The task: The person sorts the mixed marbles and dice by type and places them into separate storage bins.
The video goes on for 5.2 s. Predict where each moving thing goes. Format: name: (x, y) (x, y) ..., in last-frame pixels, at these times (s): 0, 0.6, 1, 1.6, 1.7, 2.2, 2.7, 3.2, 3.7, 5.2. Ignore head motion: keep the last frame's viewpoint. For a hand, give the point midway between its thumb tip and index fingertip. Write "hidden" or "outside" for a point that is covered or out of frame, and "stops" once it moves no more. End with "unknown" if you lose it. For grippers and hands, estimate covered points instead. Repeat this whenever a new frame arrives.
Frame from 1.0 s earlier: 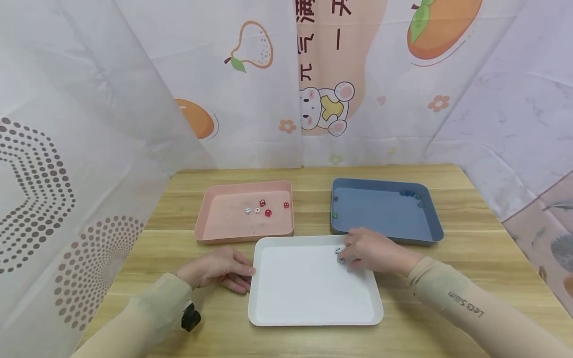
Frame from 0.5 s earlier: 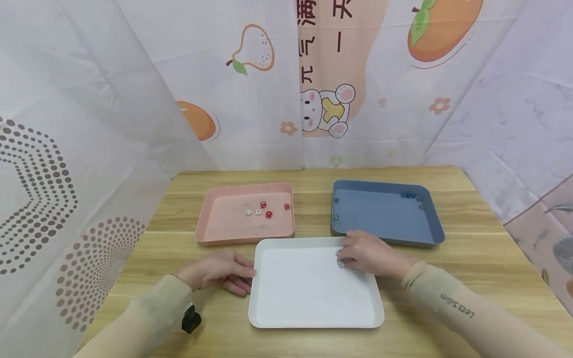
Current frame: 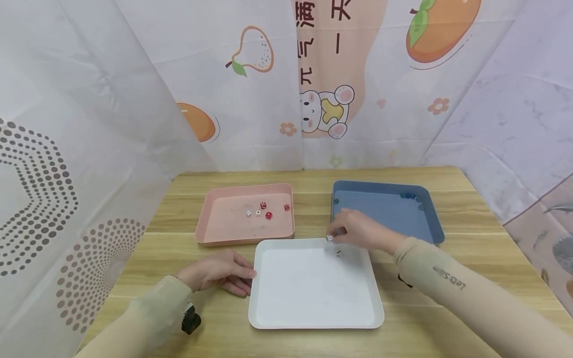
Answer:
small white die: (329, 238) (294, 200) (281, 198) (283, 208) stops
right hand: (329, 241) (292, 204) (279, 203) (279, 211) (280, 212) (284, 208) (304, 207) (321, 220) (334, 236) (339, 258)

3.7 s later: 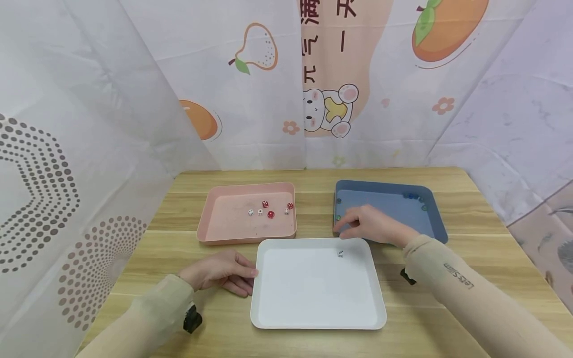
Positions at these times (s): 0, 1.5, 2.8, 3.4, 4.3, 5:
white die with dark pips: (340, 253) (342, 254) (331, 245) (312, 214) (293, 201) (287, 199)
right hand: (336, 236) (341, 258) (331, 250) (310, 217) (290, 204) (284, 203)

